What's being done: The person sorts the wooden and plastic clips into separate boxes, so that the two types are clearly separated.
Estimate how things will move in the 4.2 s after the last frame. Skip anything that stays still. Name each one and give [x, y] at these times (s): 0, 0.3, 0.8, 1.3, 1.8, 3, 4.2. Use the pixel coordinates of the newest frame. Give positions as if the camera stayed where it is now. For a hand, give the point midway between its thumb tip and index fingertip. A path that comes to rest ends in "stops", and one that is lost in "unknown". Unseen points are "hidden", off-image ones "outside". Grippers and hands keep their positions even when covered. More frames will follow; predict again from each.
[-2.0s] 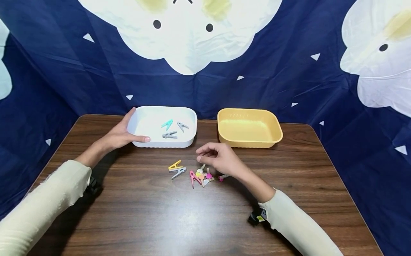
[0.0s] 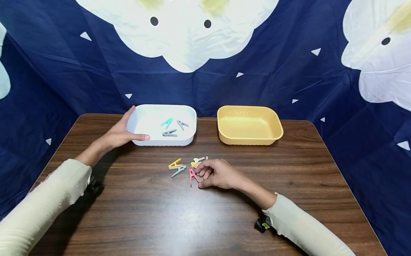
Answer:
red plastic clothespin: [193, 176] [193, 176] [191, 176] [191, 181] [191, 179] [184, 155] [179, 134]
right hand: [191, 182] [191, 183] [192, 181] [192, 180] [192, 175] [185, 154] [181, 132]

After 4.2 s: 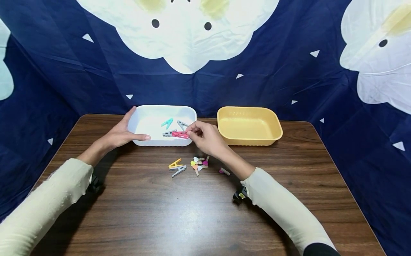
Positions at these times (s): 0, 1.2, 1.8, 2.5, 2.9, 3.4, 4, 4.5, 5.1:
red plastic clothespin: [180, 134] [177, 118] [172, 116] [178, 126] stops
right hand: [181, 133] [177, 117] [172, 115] [172, 122] [169, 127] [172, 139] [176, 157] [176, 167] [177, 171]

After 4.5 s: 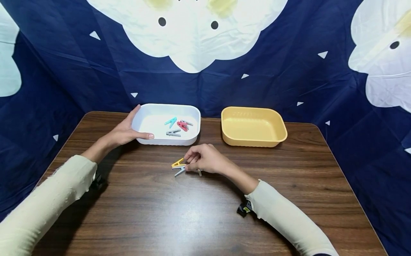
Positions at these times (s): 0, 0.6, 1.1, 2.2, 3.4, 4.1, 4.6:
pale blue plastic clothespin: [181, 169] [181, 170] [181, 167] [177, 148] [171, 121] [160, 117] [159, 126]
right hand: [180, 167] [180, 170] [180, 168] [178, 151] [170, 123] [159, 117] [153, 118]

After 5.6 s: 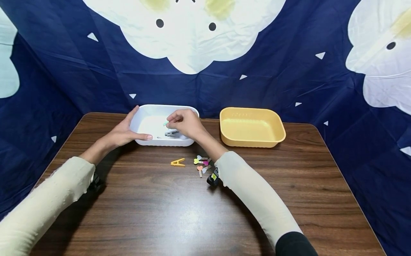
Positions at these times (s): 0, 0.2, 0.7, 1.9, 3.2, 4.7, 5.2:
yellow plastic clothespin: [178, 163] [178, 163] [178, 163] [178, 163] [178, 163] [175, 149] [173, 138]
right hand: [161, 123] [163, 125] [167, 132] [171, 150] [175, 163] [173, 147] [172, 137]

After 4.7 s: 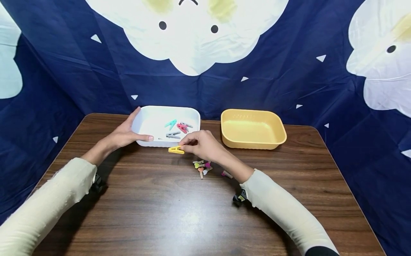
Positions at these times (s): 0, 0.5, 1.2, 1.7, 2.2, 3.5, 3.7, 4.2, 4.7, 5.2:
yellow plastic clothespin: [176, 150] [174, 139] [169, 127] [164, 124] [158, 125] [158, 132] stops
right hand: [174, 148] [173, 138] [167, 127] [162, 124] [156, 124] [159, 124] [163, 124] [175, 126] [185, 127] [200, 128]

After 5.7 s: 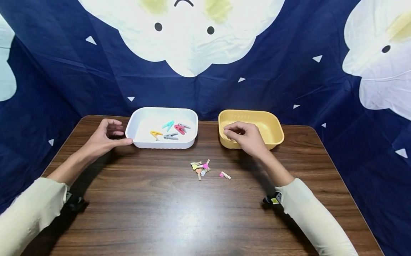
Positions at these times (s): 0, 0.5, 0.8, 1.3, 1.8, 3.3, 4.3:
left hand: [119, 131] [112, 140] [116, 145] [129, 153] [149, 158] [187, 166] [189, 166]
right hand: [219, 131] [243, 130] [254, 128] [273, 125] [277, 127] [267, 127] [266, 128]

